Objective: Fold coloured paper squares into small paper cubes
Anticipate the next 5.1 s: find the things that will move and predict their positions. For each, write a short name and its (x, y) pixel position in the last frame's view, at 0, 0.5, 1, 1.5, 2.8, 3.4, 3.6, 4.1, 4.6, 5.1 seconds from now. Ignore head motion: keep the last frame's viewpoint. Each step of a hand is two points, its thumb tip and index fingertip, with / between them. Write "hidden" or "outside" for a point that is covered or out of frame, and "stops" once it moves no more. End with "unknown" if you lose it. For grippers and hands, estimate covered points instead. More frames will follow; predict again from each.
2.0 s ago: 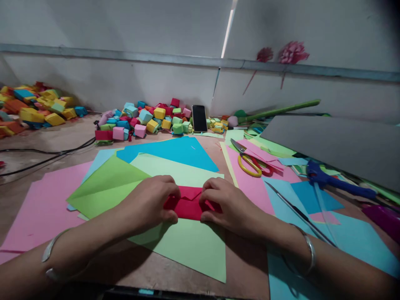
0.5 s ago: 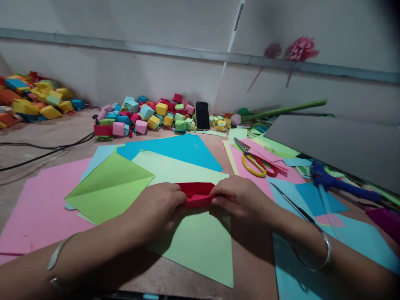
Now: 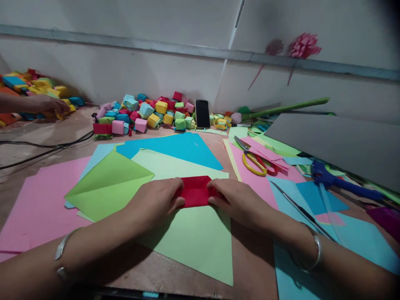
red origami paper: (195, 193) (194, 193) (189, 194) (193, 194) (197, 168) (170, 181) (179, 185) (172, 197) (180, 203) (180, 214)
left hand: (182, 197)/(178, 197) (188, 204)/(181, 209) (151, 210)/(158, 220) (166, 201)/(165, 205) (175, 167)/(164, 159) (172, 171)/(175, 161) (181, 180)/(182, 164) (181, 174)/(174, 170) (184, 181)/(183, 176) (166, 192)/(185, 188)
right hand: (212, 198)/(210, 195) (199, 206)/(203, 211) (221, 207)/(224, 216) (229, 211)/(229, 220) (210, 189)/(205, 174) (186, 181)/(191, 174) (187, 177)/(194, 167) (189, 184)/(188, 189) (189, 183)/(183, 185) (191, 190)/(185, 186)

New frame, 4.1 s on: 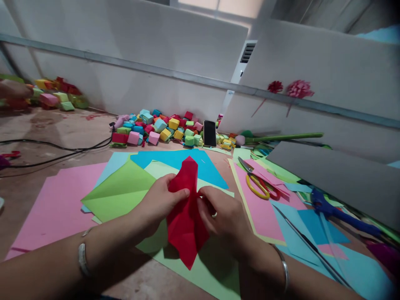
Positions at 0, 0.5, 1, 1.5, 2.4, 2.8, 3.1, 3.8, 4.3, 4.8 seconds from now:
red origami paper: (187, 212) (193, 219) (192, 230) (201, 223) (207, 224) (212, 227) (210, 226) (213, 228) (207, 243) (199, 247)
left hand: (197, 190)/(189, 185) (200, 197)/(197, 192) (181, 206)/(198, 204) (196, 198)/(191, 185) (196, 187)/(198, 187) (201, 190)/(197, 195) (205, 199)/(198, 197) (204, 196)/(209, 195) (203, 217)/(203, 207) (193, 211)/(196, 209)
right hand: (202, 200)/(201, 205) (201, 200)/(196, 200) (202, 206)/(198, 202) (209, 200)/(198, 193) (205, 197)/(199, 196) (207, 199)/(200, 198) (209, 201)/(203, 197) (209, 204)/(199, 194) (208, 211)/(202, 211) (210, 215)/(209, 214)

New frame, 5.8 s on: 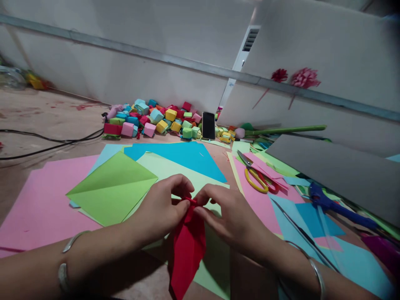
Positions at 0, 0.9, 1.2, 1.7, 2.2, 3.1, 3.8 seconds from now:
red origami paper: (188, 242) (192, 249) (196, 247) (196, 259) (199, 191) (201, 184) (195, 184)
left hand: (189, 203)/(191, 196) (193, 209)/(194, 210) (194, 182)/(206, 198) (204, 194)/(223, 216) unknown
right hand: (197, 210)/(199, 209) (204, 206)/(205, 219) (202, 203)/(194, 206) (205, 215)/(215, 226) (209, 192)/(207, 188) (203, 198)/(207, 202) (203, 197)/(207, 197)

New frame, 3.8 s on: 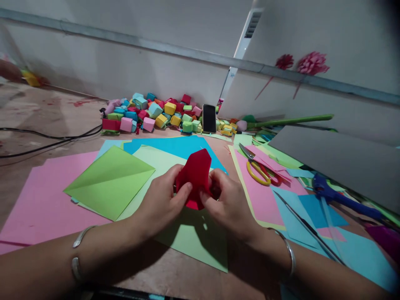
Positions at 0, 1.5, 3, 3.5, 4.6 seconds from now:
red origami paper: (195, 178) (185, 176) (189, 194) (204, 180) (200, 190)
left hand: (190, 183)/(192, 179) (187, 175)/(184, 167) (179, 186)/(193, 183) (198, 190)/(193, 179) (195, 184)/(194, 182)
right hand: (203, 191)/(208, 191) (202, 188)/(201, 190) (201, 195)/(196, 189) (208, 180)/(202, 172) (202, 185)/(196, 182)

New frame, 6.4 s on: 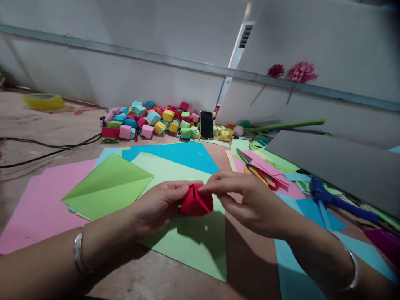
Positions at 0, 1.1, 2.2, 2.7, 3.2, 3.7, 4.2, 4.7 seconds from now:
red origami paper: (197, 200) (197, 209) (196, 213) (194, 218) (194, 218) (192, 222) (199, 211) (193, 198)
left hand: (192, 186)/(204, 186) (207, 227)/(203, 182) (193, 211)/(200, 208) (189, 207)/(192, 211) (190, 209)/(191, 218) (184, 214)/(198, 202) (194, 198)/(196, 179) (196, 209)/(196, 191)
right hand: (219, 197)/(200, 200) (209, 199)/(209, 210) (212, 206)/(210, 219) (213, 216)/(208, 228) (213, 219)/(207, 231) (216, 224)/(207, 235) (209, 203)/(207, 210) (203, 192)/(203, 201)

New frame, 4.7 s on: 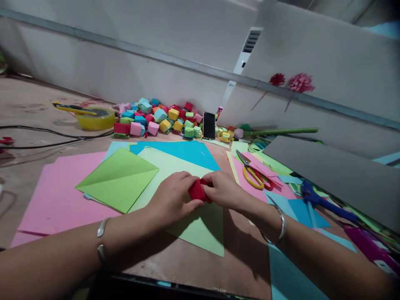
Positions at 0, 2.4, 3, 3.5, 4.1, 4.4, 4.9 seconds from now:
red origami paper: (198, 192) (213, 159) stops
lime green creased paper square: (118, 179) (123, 183) (176, 169) (191, 182) (196, 189) (201, 194) (204, 197)
left hand: (201, 202)/(201, 186) (141, 170)/(143, 162) (169, 150)/(165, 156) (180, 162)/(181, 161) (188, 191)/(200, 171) (201, 187)/(204, 180) (200, 192)/(200, 195)

